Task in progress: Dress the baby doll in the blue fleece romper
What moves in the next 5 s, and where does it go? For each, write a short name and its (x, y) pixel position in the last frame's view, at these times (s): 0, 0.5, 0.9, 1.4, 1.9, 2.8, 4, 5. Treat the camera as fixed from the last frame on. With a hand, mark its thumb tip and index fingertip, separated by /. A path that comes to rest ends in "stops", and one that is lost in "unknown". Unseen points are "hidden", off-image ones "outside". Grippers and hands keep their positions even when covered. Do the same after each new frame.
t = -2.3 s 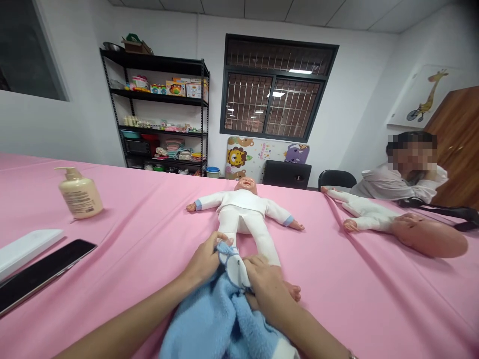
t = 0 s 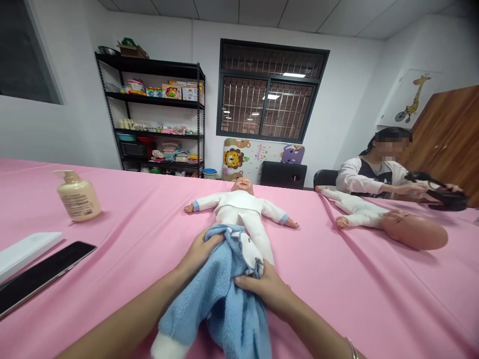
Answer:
baby doll in white outfit with blue cuffs: (239, 210) (239, 210) (239, 210) (239, 210) (239, 210) (239, 210) (239, 210) (244, 226)
blue fleece romper: (223, 285) (235, 276) (227, 286) (227, 288) (227, 289) (235, 293) (238, 271) (232, 296)
left hand: (225, 234)/(227, 224) (225, 232)/(228, 230) (226, 241)/(229, 235) (221, 238)/(222, 238) (225, 241)/(230, 232) (231, 243)/(237, 235) (223, 231)/(227, 231) (245, 279)/(253, 280)
right hand: (238, 280)/(236, 261) (255, 260)/(251, 253) (240, 276)/(237, 261) (249, 277)/(245, 267) (251, 277)/(249, 271) (253, 277)/(251, 271) (265, 242)/(257, 239) (270, 236)/(265, 246)

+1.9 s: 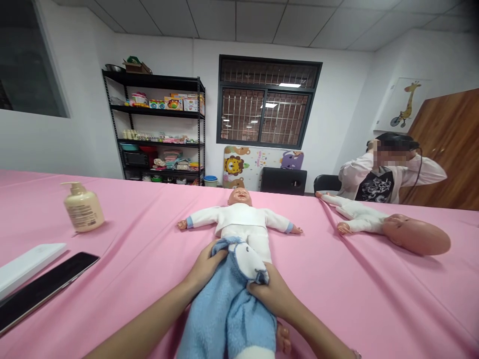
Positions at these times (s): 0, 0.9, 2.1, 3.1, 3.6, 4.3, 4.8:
blue fleece romper: (230, 299) (237, 303) (240, 280) (234, 306) (235, 305) (243, 308) (242, 284)
left hand: (227, 250)/(232, 241) (233, 251)/(239, 243) (224, 240)/(229, 240) (247, 288)/(255, 289) (270, 334)/(263, 348) (243, 274)/(253, 269) (250, 244)/(248, 242)
right hand: (254, 286)/(252, 280) (255, 286)/(253, 280) (266, 250)/(259, 247) (271, 244)/(266, 254) unknown

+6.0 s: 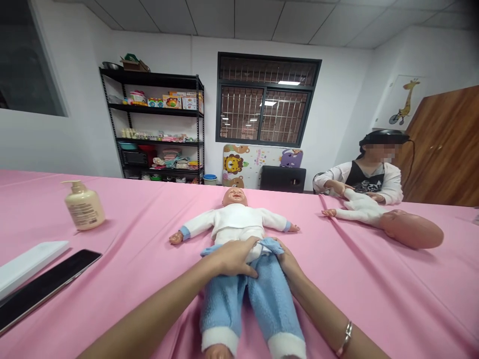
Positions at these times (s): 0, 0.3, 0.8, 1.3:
blue fleece romper: (247, 282) (245, 284) (244, 278) (246, 271)
left hand: (256, 279)/(261, 243) (252, 255)/(260, 248) (250, 245)/(256, 243) (228, 252)/(228, 241)

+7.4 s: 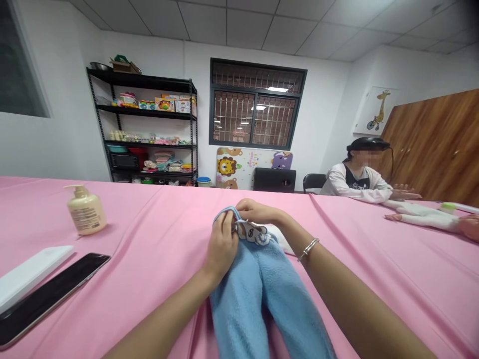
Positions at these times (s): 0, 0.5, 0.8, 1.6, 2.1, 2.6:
baby doll in white outfit with blue cuffs: (253, 252) (242, 251) (242, 252) (258, 244) (252, 244) (256, 242)
blue fleece romper: (258, 276) (250, 273) (249, 276) (252, 268) (257, 270) (256, 271)
left hand: (233, 230)/(232, 211) (227, 229)/(225, 218) (192, 218)/(187, 217) (247, 219)/(252, 214) (270, 227)/(274, 223) (278, 229)/(280, 223)

